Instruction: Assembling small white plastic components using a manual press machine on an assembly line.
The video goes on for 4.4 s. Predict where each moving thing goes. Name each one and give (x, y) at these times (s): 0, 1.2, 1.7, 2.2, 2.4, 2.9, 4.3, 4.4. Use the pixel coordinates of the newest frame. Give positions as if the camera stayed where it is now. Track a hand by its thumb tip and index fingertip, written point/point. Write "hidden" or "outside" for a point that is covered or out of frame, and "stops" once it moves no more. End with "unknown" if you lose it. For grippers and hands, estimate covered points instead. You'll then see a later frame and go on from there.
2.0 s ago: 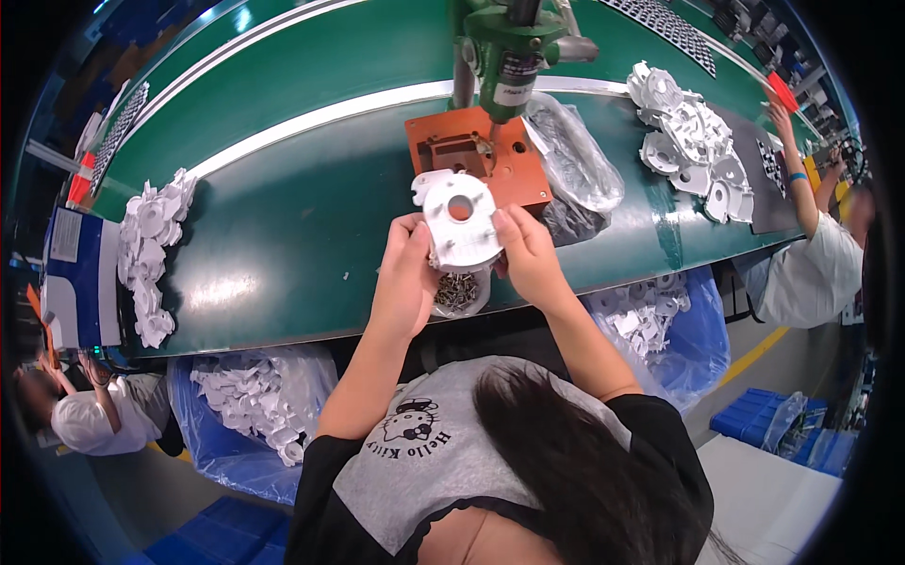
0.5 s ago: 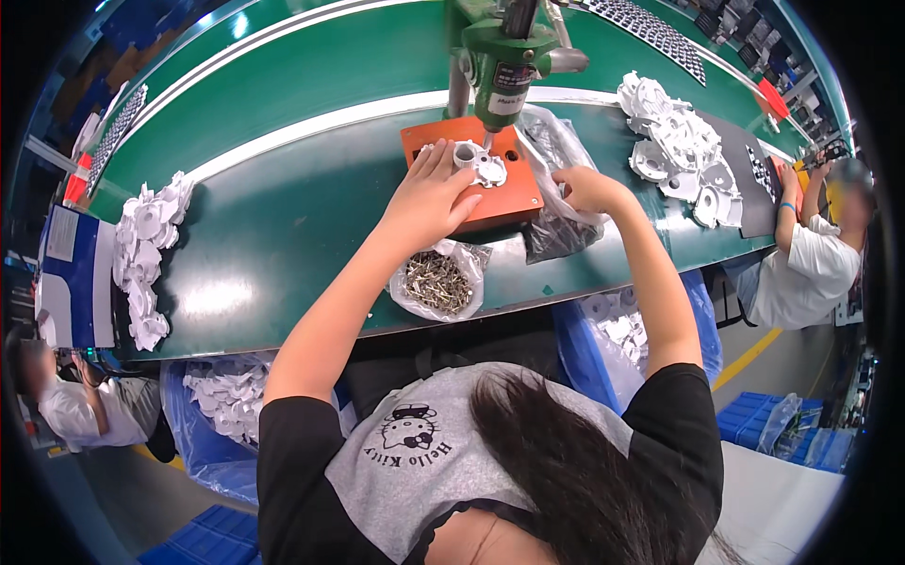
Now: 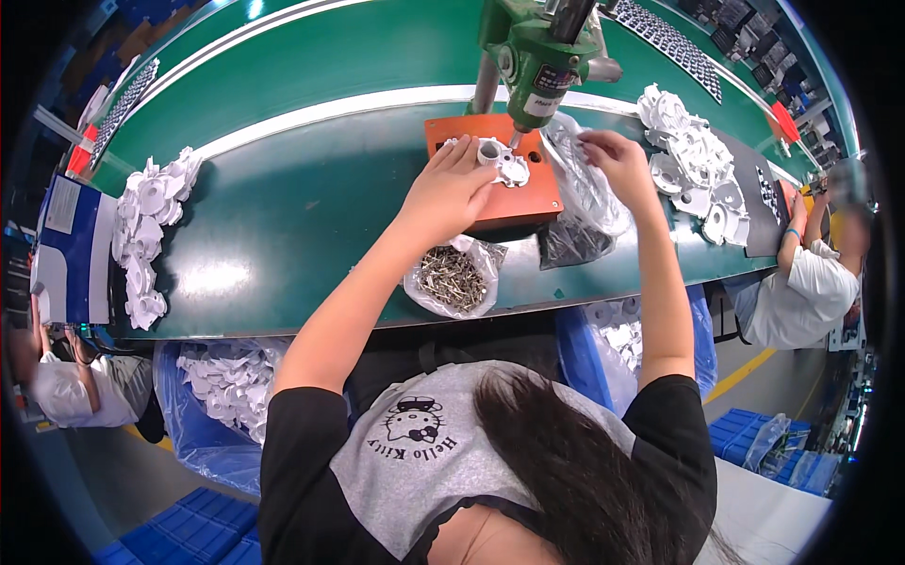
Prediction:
white plastic housing assembly: (498, 161) (487, 159) (491, 163) (500, 165) (497, 164) (494, 163) (499, 202) (500, 150)
metal press lever with red grip: (595, 28) hidden hidden hidden hidden hidden (741, 80) (654, 142)
small black plastic piece: (581, 140) (506, 153) stops
small metal pin: hidden hidden hidden hidden (508, 185) (515, 148) hidden hidden
left hand: (488, 187)/(488, 171) (476, 182)/(485, 169) (475, 182)/(485, 168) (476, 180)/(486, 166) (475, 181)/(486, 166) (478, 183)/(487, 171) (477, 192)/(491, 180) (467, 176)/(477, 164)
right hand: (585, 154)/(575, 139) (511, 160)/(514, 156) (505, 199)/(507, 192) (470, 256)/(466, 249) (515, 192)/(518, 188) (521, 147)/(524, 144) (822, 113)/(826, 105) (722, 208)/(718, 206)

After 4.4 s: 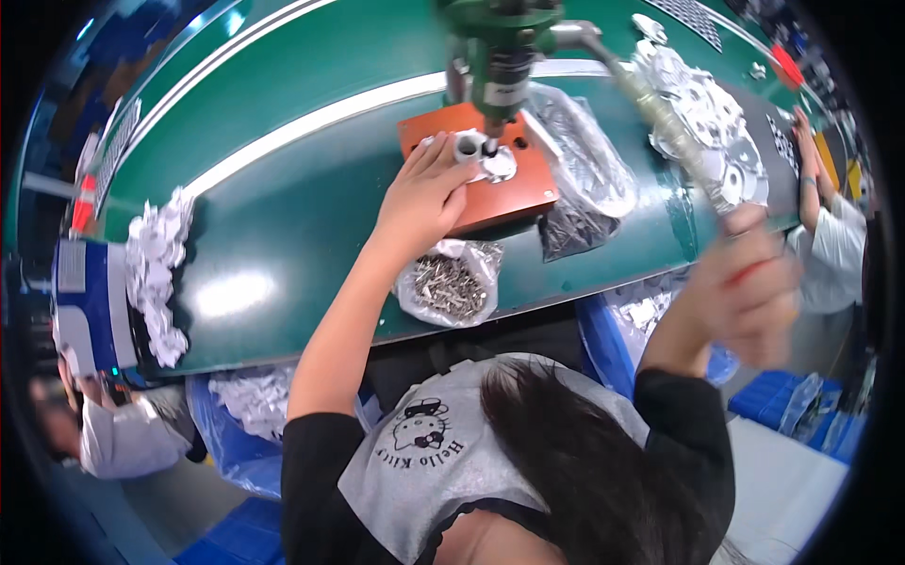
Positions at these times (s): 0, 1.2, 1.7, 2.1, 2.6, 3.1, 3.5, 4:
white plastic housing assembly: (484, 158) (333, 42) stops
metal press lever with red grip: (672, 130) outside stops
white plastic housing with tube: hidden hidden (142, 233) (142, 233) (142, 233) (187, 194) (244, 161) (89, 503)
white plastic cover plate: hidden hidden hidden hidden (775, 97) (763, 97) (737, 174) (430, 218)
white plastic housing with tube: hidden hidden hidden (250, 246) (342, 215) stops
white plastic housing with tube: hidden hidden hidden (248, 294) (274, 281) stops
bunch of white plastic housings: hidden hidden hidden (187, 237) (236, 231) (232, 273) stops
left hand: (463, 183)/(473, 167) (347, 108)/(328, 94) (172, 307)/(160, 318) (236, 244)/(222, 239) (204, 199)/(192, 195) (239, 167)/(224, 152) (277, 150)/(275, 143) (306, 230)/(283, 192)
right hand: (760, 215)/(756, 210) (706, 96)/(722, 64) (708, 84)/(726, 68) (725, 79)/(739, 60) (760, 87)/(774, 73) (768, 90)/(770, 71) (760, 160)/(730, 131) (435, 277)/(451, 140)

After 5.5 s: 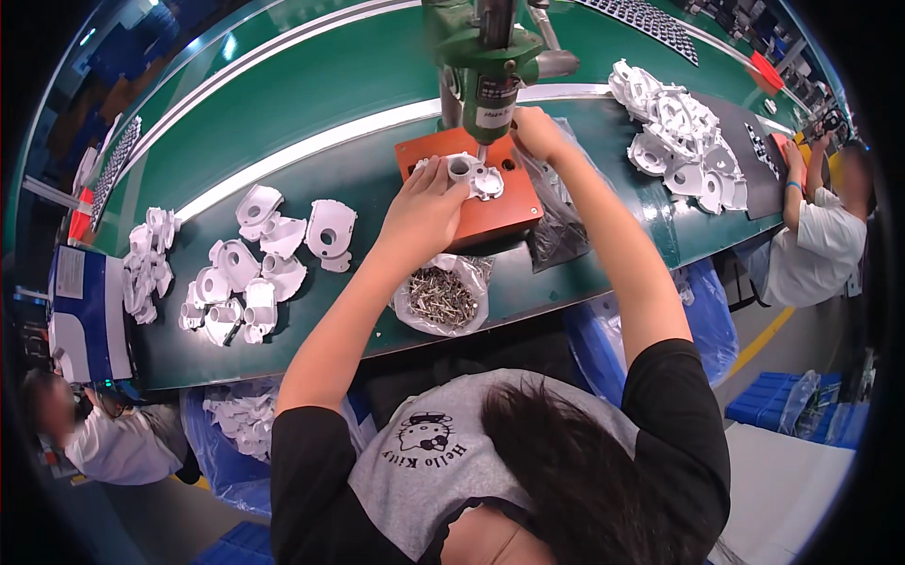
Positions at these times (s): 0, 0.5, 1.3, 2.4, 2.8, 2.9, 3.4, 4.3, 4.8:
white plastic housing with tube: (474, 175) (447, 184) (429, 188) (413, 192) (425, 199) (426, 199) (430, 198) (430, 193) (441, 189)
small black plastic piece: hidden (486, 159) (482, 160) (471, 173) stops
small metal pin: hidden hidden hidden hidden hidden hidden (442, 287) (482, 163) (495, 162)
right hand: (517, 129)/(514, 124) (495, 153)/(487, 146) (494, 156)/(495, 155) (496, 190)/(487, 169) (455, 288)/(447, 278) (450, 289)/(443, 279) (454, 284)/(450, 274) (487, 162)/(490, 148) (532, 71)/(521, 68)

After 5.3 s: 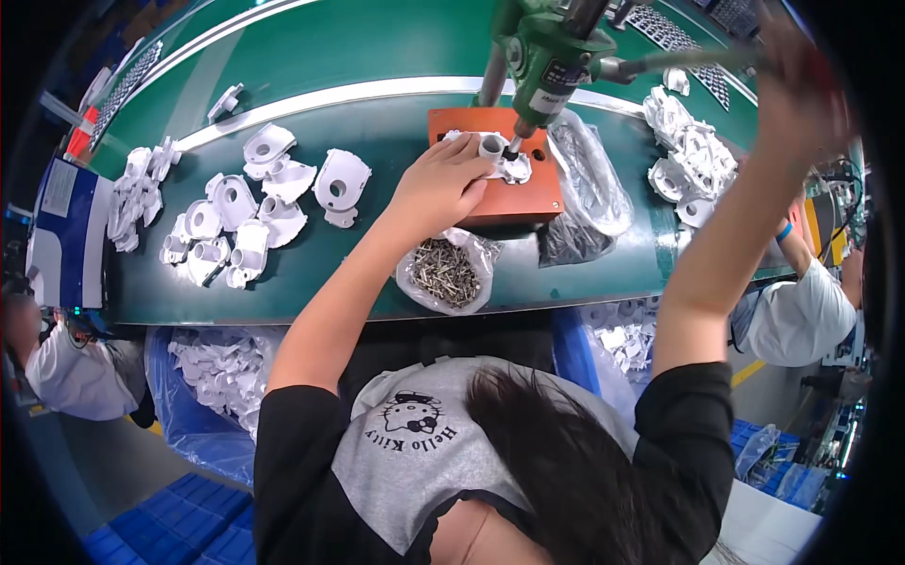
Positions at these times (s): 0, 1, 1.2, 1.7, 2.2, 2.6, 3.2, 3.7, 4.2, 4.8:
metal press lever with red grip: (700, 59) (660, 34) (621, 9) (615, 39) stops
white plastic housing with tube: (501, 157) (556, 160) (410, 65) (377, 19) stops
white plastic housing with tube: (226, 102) (226, 102) (226, 102) (277, 74) (276, 107) (349, 177) (504, 229) (497, 276) (498, 288) (530, 240)
white plastic cover plate: hidden hidden hidden hidden (690, 158) (695, 157) (506, 233) (510, 265) (497, 273) (500, 244)
left hand: (477, 179)/(482, 165) (487, 152)/(479, 124) (407, 87)/(388, 70) (269, 88)/(267, 82) (286, 131)/(266, 105) (344, 175)/(385, 146) (506, 237)/(488, 171) (481, 224)/(512, 226) (480, 251)/(493, 234) (466, 236)/(468, 236)
right hand: (830, 151)/(817, 111) outside (646, 19)/(642, 6) (677, 163)/(689, 168) (674, 164)/(692, 153) (680, 154)/(713, 150) (529, 221)/(521, 163) (483, 299)/(477, 221) (472, 307)/(483, 223) (479, 282)/(517, 174)

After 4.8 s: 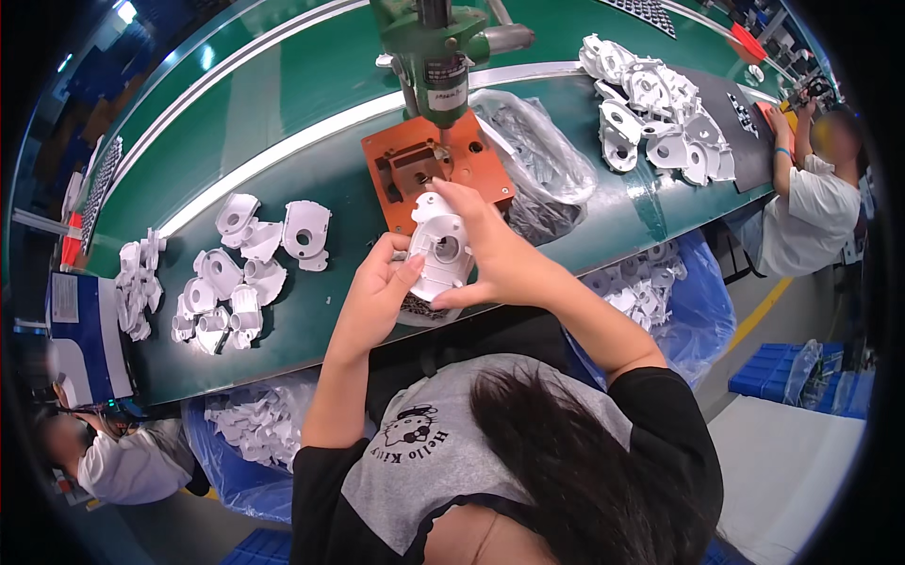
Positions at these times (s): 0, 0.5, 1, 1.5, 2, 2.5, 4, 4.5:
white plastic housing with tube: (440, 249) (441, 177) (435, 158) (430, 163) (413, 168) (421, 171) (415, 168) hidden
small black plastic piece: hidden hidden (555, 153) (457, 146) (448, 154) stops
left hand: (416, 252)/(422, 250) (419, 203)/(410, 189) (422, 184)/(417, 177) (444, 203)/(427, 181) (431, 196)/(428, 178) (410, 191)/(422, 174) (434, 191)/(429, 172) unknown
right hand: (442, 292)/(442, 178) (552, 188)/(549, 177) (554, 162)/(546, 146) (465, 145)/(463, 135) (463, 168)/(456, 151) (425, 268)/(414, 260) (462, 145)/(470, 136) (457, 154)/(464, 148)

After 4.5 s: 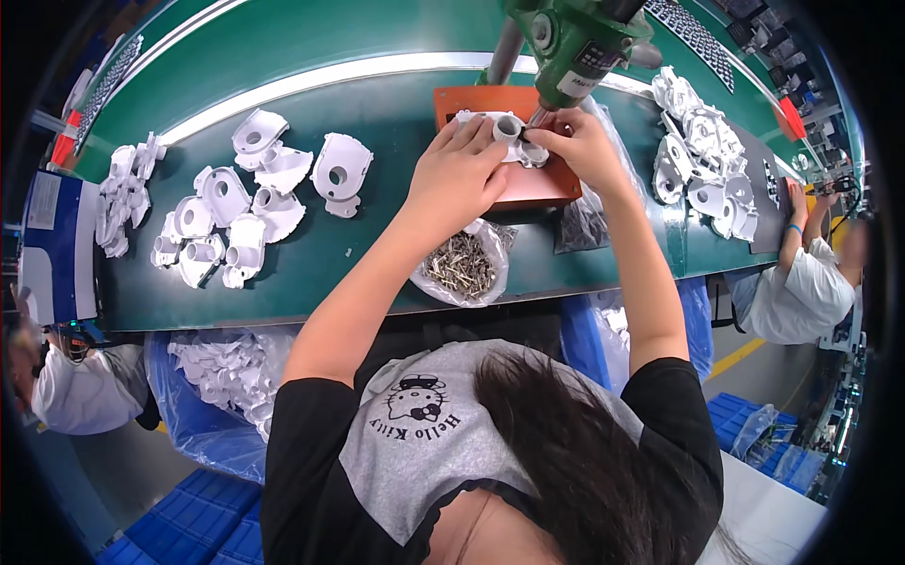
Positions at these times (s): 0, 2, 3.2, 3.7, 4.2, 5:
metal press lever with red grip: hidden (730, 21) (645, 13) stops
white plastic housing with tube: hidden (521, 139) outside stops
white plastic housing with tube: (341, 171) (341, 171) (341, 171) (358, 178) (373, 180) (484, 221)
white plastic cover plate: hidden hidden (666, 159) (676, 156) (567, 197) (524, 202)

